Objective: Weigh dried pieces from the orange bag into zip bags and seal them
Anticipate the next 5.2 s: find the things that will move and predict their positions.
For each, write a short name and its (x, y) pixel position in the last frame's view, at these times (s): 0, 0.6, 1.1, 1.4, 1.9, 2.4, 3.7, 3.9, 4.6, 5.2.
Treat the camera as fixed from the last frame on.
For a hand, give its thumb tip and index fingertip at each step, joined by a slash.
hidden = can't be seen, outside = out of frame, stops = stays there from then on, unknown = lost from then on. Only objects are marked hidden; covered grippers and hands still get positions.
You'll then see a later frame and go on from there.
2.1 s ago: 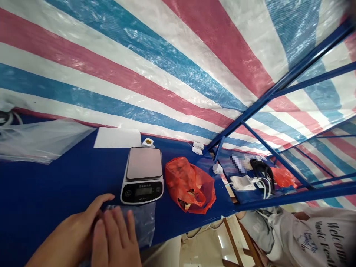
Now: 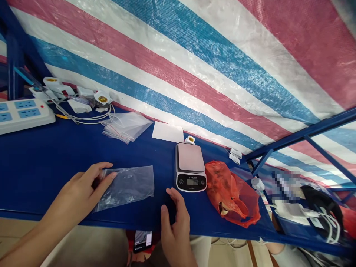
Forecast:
clear zip bag: (125, 187) (130, 188) (129, 187) (127, 184) (129, 167) (151, 173) (271, 260) (268, 263) (251, 250) (255, 255)
left hand: (115, 176)/(112, 166) (111, 177)/(101, 170) (115, 174)/(107, 161) (115, 171)/(108, 159) (124, 152)/(120, 146) (162, 154)/(155, 152) outside/(308, 220) outside/(308, 232) outside/(289, 222) outside/(284, 223)
right hand: (166, 208)/(170, 190) (154, 196)/(150, 194) (153, 202)/(153, 196) (157, 199)/(157, 192) (167, 194)/(162, 192) (173, 207)/(174, 194) (281, 244)/(269, 237) (277, 244)/(265, 236) (261, 239)/(255, 239) (266, 250)/(259, 237)

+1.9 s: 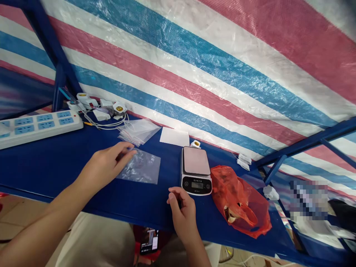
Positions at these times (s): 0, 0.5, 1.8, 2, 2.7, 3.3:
clear zip bag: (139, 166) (157, 169) (277, 266) outside (257, 255) (261, 262)
left hand: (135, 152)/(133, 147) (166, 153)/(161, 151) outside/(316, 225) outside/(316, 237) outside/(295, 226) outside/(292, 228)
right hand: (172, 193)/(168, 192) (176, 204)/(178, 192) (289, 250)/(278, 245) (285, 251)/(273, 244) (267, 245)/(263, 247) (274, 259)/(268, 246)

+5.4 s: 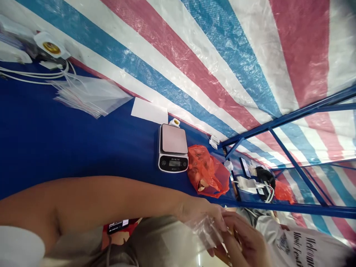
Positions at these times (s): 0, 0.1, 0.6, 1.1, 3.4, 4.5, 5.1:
clear zip bag: (204, 230) (204, 233) (198, 238) (188, 240) (193, 226) (194, 225) (195, 222)
orange plastic bag: (207, 171) (207, 171) (207, 171) (207, 171) (207, 171) (205, 166) (206, 163)
left hand: (224, 238)/(233, 240) (223, 244)/(231, 247) (224, 240)/(231, 234) (208, 260)/(222, 243) (202, 252)/(216, 230) (202, 247)/(217, 222) (201, 242)/(216, 219)

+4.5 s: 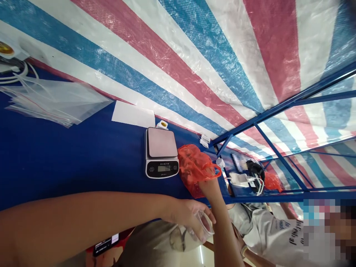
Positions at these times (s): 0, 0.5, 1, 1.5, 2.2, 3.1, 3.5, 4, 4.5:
clear zip bag: (189, 233) (190, 229) (188, 223) (189, 221) (199, 183) (164, 144) stops
orange plastic bag: (197, 168) (197, 164) (203, 161) stops
small clump of pale dried pieces: (177, 239) (177, 236) (177, 230) (177, 227) (189, 185) (161, 138) stops
handful of pale dried slices: hidden hidden (213, 188) (221, 223) hidden (206, 179) (194, 174) (191, 173) (191, 172)
left hand: (197, 258)/(212, 226) (196, 253)/(211, 222) (204, 234)/(210, 213) (202, 230)/(210, 209) (197, 185)/(205, 162) (192, 104)/(179, 105) (144, 114)/(122, 119) (142, 125)/(136, 125) (140, 126)/(136, 124)
right hand: (199, 172)/(195, 165) (195, 160)/(199, 154) (213, 175)/(211, 176) (205, 220)/(202, 211) unknown

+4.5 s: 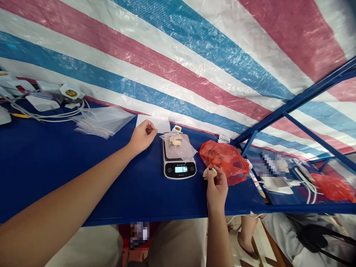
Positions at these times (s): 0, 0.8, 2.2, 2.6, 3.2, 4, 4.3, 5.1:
handful of pale dried slices: (210, 173) (191, 157) (180, 151) (180, 151) (183, 150) (210, 139) (221, 139) (285, 194)
left hand: (157, 131)/(153, 130) (165, 135)/(163, 134) (155, 126)/(152, 127) (155, 127)/(152, 128) (178, 141)/(181, 137) (161, 128)/(162, 124) (152, 121)/(152, 124) (148, 122)/(150, 125)
right hand: (210, 171)/(212, 168) (199, 155)/(201, 162) unknown

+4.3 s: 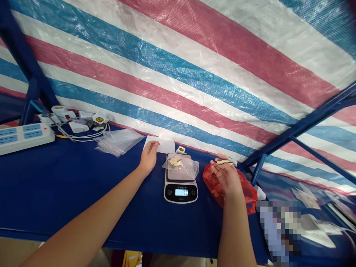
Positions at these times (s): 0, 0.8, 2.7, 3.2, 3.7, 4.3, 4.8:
orange plastic bag: (229, 188) (229, 188) (222, 182) stops
handful of pale dried slices: (223, 162) (303, 235) (220, 194) hidden hidden hidden hidden
left hand: (158, 143)/(159, 145) (155, 143)/(157, 146) (160, 146)/(162, 149) (160, 146)/(161, 150) stops
right hand: (217, 164)/(220, 159) (275, 214)/(278, 220) (222, 173)/(219, 175) (214, 173)/(213, 176) (235, 182)/(232, 180) (242, 184)/(240, 182) (243, 192)/(245, 188)

